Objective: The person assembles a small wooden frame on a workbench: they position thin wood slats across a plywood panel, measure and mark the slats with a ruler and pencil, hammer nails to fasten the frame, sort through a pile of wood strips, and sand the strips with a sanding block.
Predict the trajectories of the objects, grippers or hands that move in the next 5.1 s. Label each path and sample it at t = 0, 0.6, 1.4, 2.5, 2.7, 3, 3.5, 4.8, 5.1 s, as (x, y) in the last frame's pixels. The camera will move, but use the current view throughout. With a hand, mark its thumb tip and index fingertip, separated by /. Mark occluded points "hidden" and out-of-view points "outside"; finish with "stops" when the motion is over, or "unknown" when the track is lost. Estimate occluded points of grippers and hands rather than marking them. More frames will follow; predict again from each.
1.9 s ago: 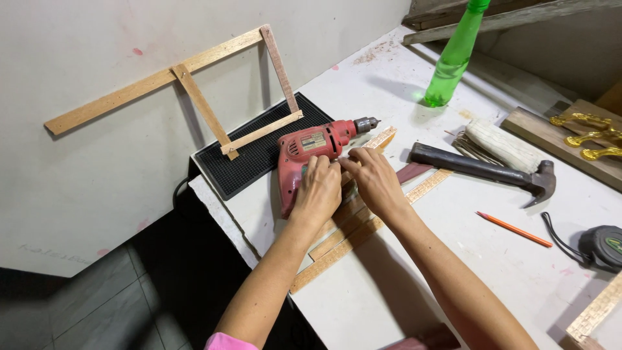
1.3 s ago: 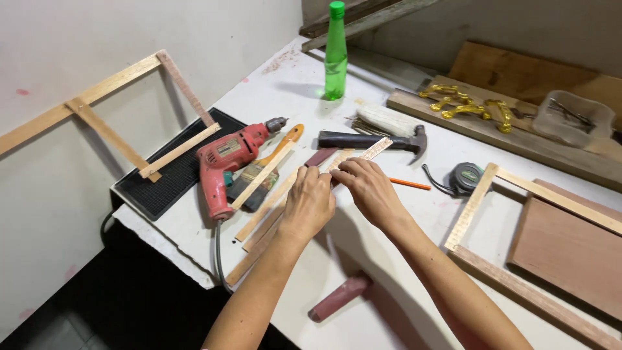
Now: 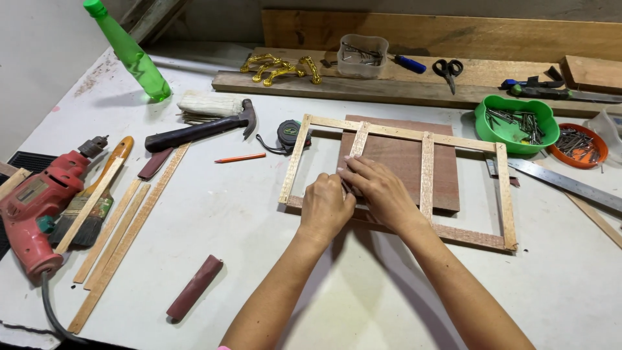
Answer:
left hand: (349, 195)/(336, 187) (359, 192)/(344, 187) (347, 190)/(336, 180) (374, 188)/(368, 184) (399, 193)/(396, 188) (444, 194)/(441, 190) (517, 175)/(521, 169) (579, 140)/(580, 140) (582, 138)/(584, 136)
right hand: (361, 196)/(343, 170) (366, 185)/(349, 164) (362, 185)/(353, 164) (380, 197)/(375, 173) (406, 201)/(403, 180) (450, 202)/(451, 183) (525, 183)/(528, 166) (613, 162)/(594, 152) (610, 156)/(595, 148)

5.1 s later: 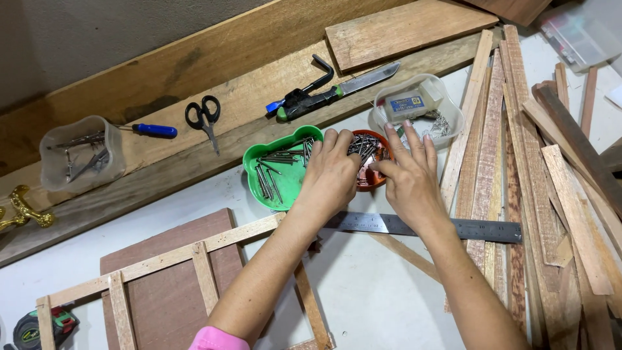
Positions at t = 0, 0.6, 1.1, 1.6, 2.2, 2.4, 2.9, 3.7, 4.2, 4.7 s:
small metal nail: hidden hidden hidden (376, 172) (315, 237) (275, 284) outside outside outside outside
left hand: (351, 172)/(353, 166) (372, 177)/(368, 166) (369, 172)/(367, 165) (364, 175)/(363, 167) (308, 244)/(305, 238) (270, 290)/(265, 285) outside outside outside outside
right hand: (389, 172)/(373, 168) (392, 176)/(382, 167) (393, 180)/(382, 169) (381, 179)/(380, 173) (320, 241)/(323, 233) (281, 291)/(280, 279) outside outside outside outside

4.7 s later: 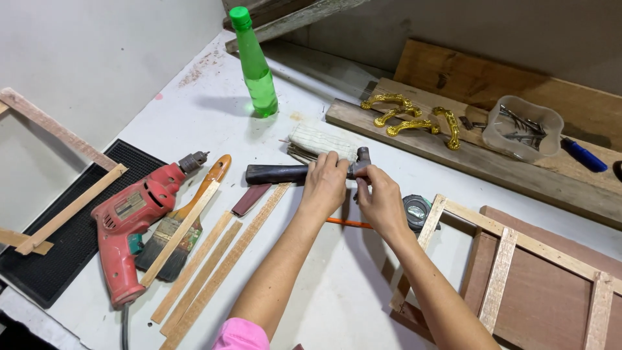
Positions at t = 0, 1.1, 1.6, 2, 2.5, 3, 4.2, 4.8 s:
claw hammer with black handle: (309, 173) (361, 251) (434, 279) (439, 265) (435, 258) (432, 257) (428, 259) (427, 259)
small metal nail: (355, 175) (470, 251) (555, 265) (521, 233) (496, 226) (495, 228) (493, 233) (490, 232)
left hand: (338, 179)/(344, 167) (426, 238)/(417, 215) (514, 266)/(502, 256) (508, 242)/(493, 230) (500, 235)/(488, 223) (502, 238)/(486, 226) (496, 246)/(487, 224) (499, 245)/(488, 224)
right hand: (359, 180)/(359, 174) (475, 258)/(476, 251) (560, 269)/(561, 263) (528, 235)/(528, 230) (507, 229)/(509, 226) (502, 230)/(504, 227) (498, 234)/(502, 231) (495, 236)/(498, 232)

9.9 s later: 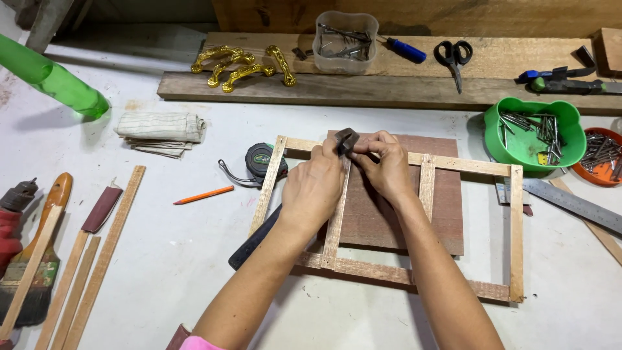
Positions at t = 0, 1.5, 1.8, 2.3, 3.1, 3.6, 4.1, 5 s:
claw hammer with black handle: (294, 198) (290, 204) (294, 205) (289, 227) (193, 224) (177, 183) (195, 159) (198, 160)
left hand: (335, 162)/(326, 153) (328, 167)/(314, 155) (333, 171)/(319, 158) (331, 208)/(319, 179) (219, 204)/(210, 175) (189, 167)/(185, 136) (208, 133)/(208, 110) (211, 133)/(207, 112)
right hand: (353, 157)/(352, 151) (359, 160)/(355, 147) (354, 166)/(353, 148) (349, 194)/(349, 162) (232, 211)/(218, 166) (213, 171)/(196, 128) (235, 136)/(212, 104) (237, 145)/(217, 116)

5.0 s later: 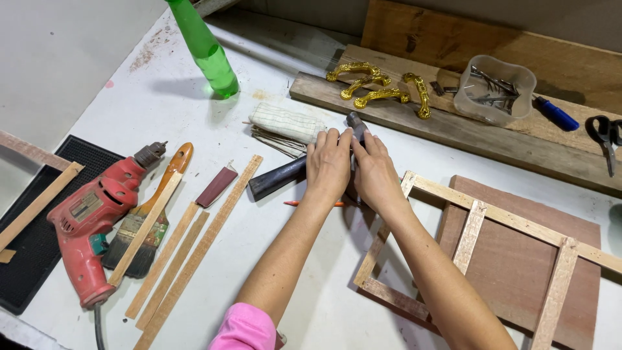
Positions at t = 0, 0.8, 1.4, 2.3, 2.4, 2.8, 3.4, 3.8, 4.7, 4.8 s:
claw hammer with black handle: (308, 166) (300, 149) (300, 149) (300, 149) hidden hidden hidden hidden hidden hidden
left hand: (344, 150)/(348, 130) (410, 271)/(409, 246) outside outside outside outside outside outside outside outside
right hand: (363, 167)/(354, 136) (416, 279)/(415, 246) outside outside outside outside outside outside outside outside

